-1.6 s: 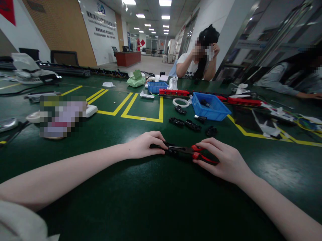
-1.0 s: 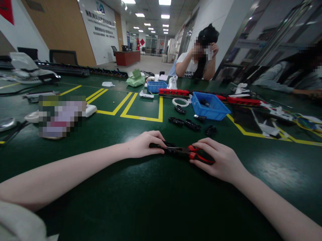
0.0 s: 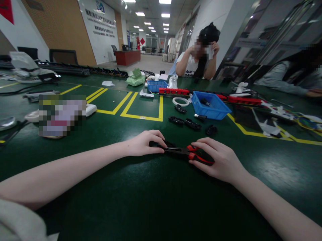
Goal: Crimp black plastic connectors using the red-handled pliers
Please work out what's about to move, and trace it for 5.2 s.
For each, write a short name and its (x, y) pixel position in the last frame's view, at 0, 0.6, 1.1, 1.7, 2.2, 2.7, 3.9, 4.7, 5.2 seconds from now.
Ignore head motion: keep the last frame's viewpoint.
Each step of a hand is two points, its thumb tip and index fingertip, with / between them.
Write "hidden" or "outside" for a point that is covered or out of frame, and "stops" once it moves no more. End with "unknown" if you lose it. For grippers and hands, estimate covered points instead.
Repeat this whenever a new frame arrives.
left hand: (164, 151)/(168, 149) (163, 151)/(167, 149) (163, 151)/(166, 149) (164, 151)/(167, 148) (164, 150)/(166, 148) (164, 150)/(166, 148) (165, 153)/(163, 149) (164, 148)/(169, 143) (168, 160)/(168, 129)
right hand: (192, 159)/(192, 145) (194, 160)/(194, 146) (192, 159)/(192, 146) (195, 157)/(194, 146) (193, 156)/(193, 144) (195, 155)/(195, 144) (197, 152)/(198, 139) (196, 150)/(195, 139) (194, 154)/(192, 140)

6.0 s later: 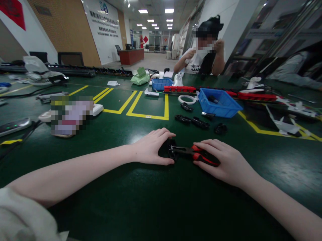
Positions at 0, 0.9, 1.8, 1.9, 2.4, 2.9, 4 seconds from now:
red-handled pliers: (195, 153) (196, 150) (197, 152) (197, 153) (197, 152) (201, 149) (198, 150)
left hand: (173, 163)/(178, 136) (170, 162)/(176, 148) (172, 164)/(176, 147) (173, 166)/(177, 147) (173, 161)/(176, 145) (172, 160)/(177, 144) (174, 163)/(180, 137)
right hand: (197, 160)/(194, 145) (199, 157)/(196, 142) (200, 159)/(199, 145) (200, 159)/(199, 146) (200, 158)/(199, 145) (202, 156)/(202, 141) (202, 156)/(199, 143)

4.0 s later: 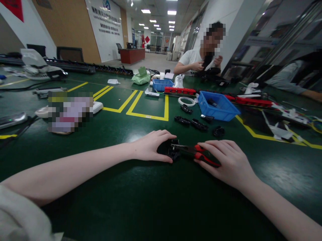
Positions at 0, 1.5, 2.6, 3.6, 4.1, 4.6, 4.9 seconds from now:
black connector cable bundle: (173, 150) (170, 154) (173, 154) (175, 158) stops
left hand: (173, 164)/(179, 138) (171, 166)/(175, 150) (171, 166)/(181, 127) (156, 132)/(165, 135) (170, 154)/(180, 147) (169, 153)/(169, 153) (169, 158)/(170, 155)

